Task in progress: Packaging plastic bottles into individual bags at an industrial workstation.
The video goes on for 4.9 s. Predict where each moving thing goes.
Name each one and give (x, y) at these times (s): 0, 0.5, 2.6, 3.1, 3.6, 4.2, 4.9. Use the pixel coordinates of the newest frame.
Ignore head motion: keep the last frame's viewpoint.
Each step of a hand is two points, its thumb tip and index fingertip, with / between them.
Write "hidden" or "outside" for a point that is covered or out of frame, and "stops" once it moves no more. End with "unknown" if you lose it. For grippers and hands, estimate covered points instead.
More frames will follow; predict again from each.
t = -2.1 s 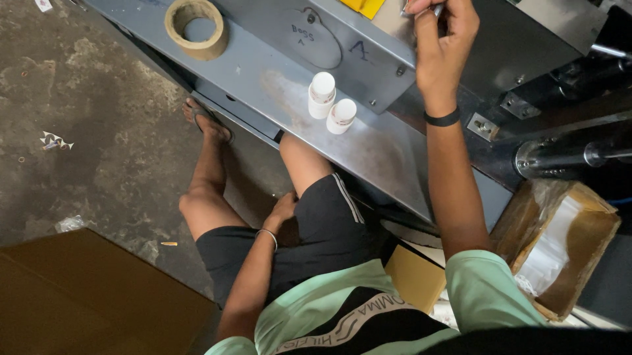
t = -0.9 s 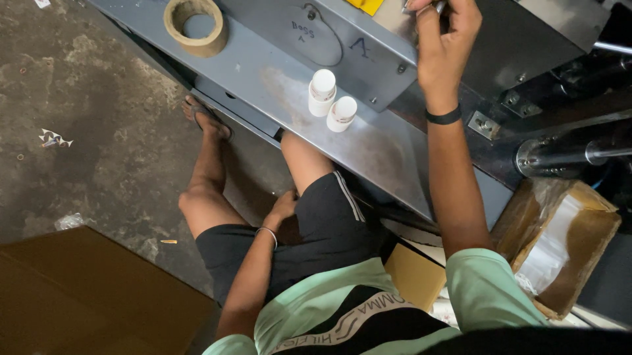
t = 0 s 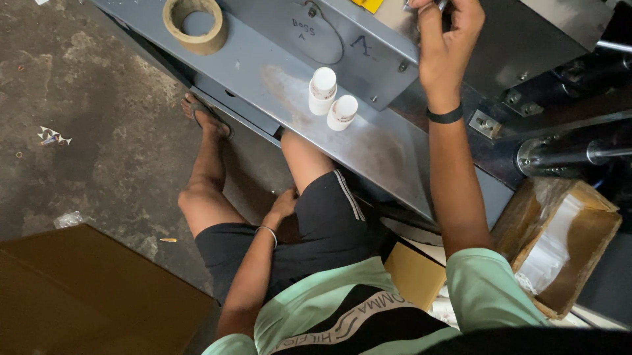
stack of white paper cups: hidden hidden hidden (423, 103) (403, 70) (421, 57) (397, 62)
left hand: (305, 196)/(298, 185) (307, 197)/(299, 183) (309, 189)/(304, 183) (310, 188)/(305, 183) (310, 186)/(306, 181) (306, 181)/(302, 176) (322, 113)/(287, 65)

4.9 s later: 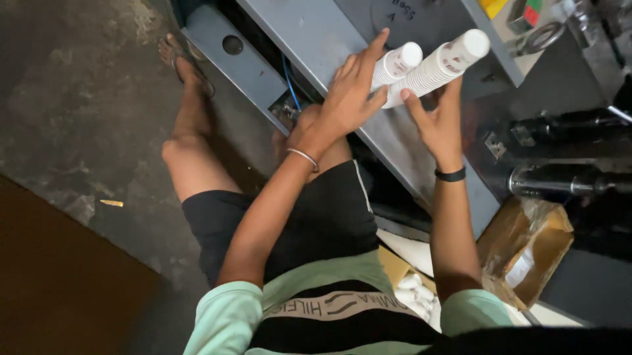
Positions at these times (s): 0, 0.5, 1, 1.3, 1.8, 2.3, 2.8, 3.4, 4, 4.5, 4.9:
stack of white paper cups: (441, 65) (443, 72) (464, 69) (443, 72) (545, 122) (484, 109) stops
clear plastic bag: hidden hidden hidden hidden hidden hidden (576, 226) (455, 172) (320, 136) (363, 155) (377, 137)
left hand: (386, 90)/(379, 29) (394, 110)/(387, 80) (403, 108)/(390, 81) (407, 111)/(391, 83) (398, 125)/(385, 101) (398, 140)/(397, 127) (451, 174)/(447, 165) (440, 171)/(447, 169) (312, 146)/(309, 151) (371, 183)/(356, 187) (363, 169)/(360, 165)
right hand: (403, 93)/(438, 56) (408, 97)/(449, 65) (412, 95)/(451, 71) (406, 97)/(442, 68) (482, 125)/(553, 122) (552, 179)/(573, 170) (580, 232)/(578, 235) (458, 163)/(471, 155) (407, 185)/(410, 182) (374, 198)/(384, 188) (381, 185)/(375, 190)

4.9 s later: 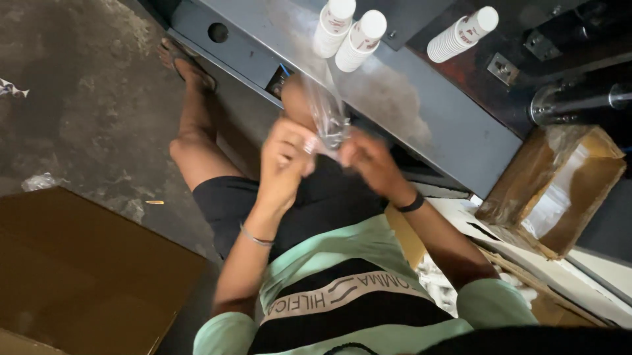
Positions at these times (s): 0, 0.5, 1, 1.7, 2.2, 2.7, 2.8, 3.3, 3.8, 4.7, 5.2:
stack of white paper cups: (360, 41) (360, 41) (383, 165) (360, 176) hidden hidden hidden hidden hidden hidden hidden
stack of white paper cups: (461, 35) (461, 35) (461, 35) (461, 35) (461, 35) (461, 35) (461, 35) (461, 35) (381, 117) (326, 114) (330, 119)
stack of white paper cups: hidden hidden hidden hidden hidden hidden outside (482, 46) (431, 79) (364, 50) (364, 52)
clear plastic bag: (326, 108) (351, 39) (384, 165) (364, 175) hidden hidden hidden hidden hidden hidden hidden
left hand: (317, 146)/(314, 143) (341, 93)/(349, 77) (333, 144)/(332, 125) (346, 158)/(346, 152) (413, 193)/(411, 185) (366, 159)/(358, 161) (362, 159)/(356, 161) (359, 157)/(354, 160) (362, 122)/(359, 104) (322, 115)/(317, 106) (327, 113)/(325, 104)
right hand: (340, 159)/(340, 164) (379, 62)/(379, 50) (315, 181)/(319, 171) (421, 148)/(424, 131) unknown

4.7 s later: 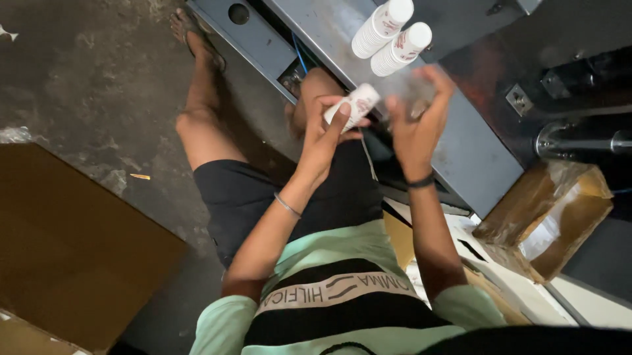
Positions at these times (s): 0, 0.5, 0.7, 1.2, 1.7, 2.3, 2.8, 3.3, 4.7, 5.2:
stack of white paper cups: (352, 106) (355, 111) (352, 114) (351, 116) (462, 80) (476, 67) stops
stack of white paper cups: (401, 49) (404, 50) (404, 51) (403, 49) (408, 45) (408, 45) (408, 45) (408, 45) (373, 168) hidden
clear plastic bag: hidden hidden hidden hidden hidden (369, 144) (362, 112) (366, 114) (365, 168) hidden
left hand: (346, 108)/(340, 98) (350, 106)/(348, 98) (348, 110)/(348, 104) (348, 111)/(348, 106) (377, 127)/(386, 113) (345, 125)/(352, 127) (351, 135)/(343, 139) (352, 129)/(350, 121) (359, 149)/(356, 147) (409, 223)/(411, 223)
right hand: (378, 97)/(417, 69) (389, 61)/(440, 12) (380, 78)/(429, 21) (363, 68)/(420, 45) (440, 87)/(466, 73) (389, 140)/(407, 113) (361, 161)/(363, 157) (366, 138)/(374, 131) (452, 152)/(471, 129) unknown

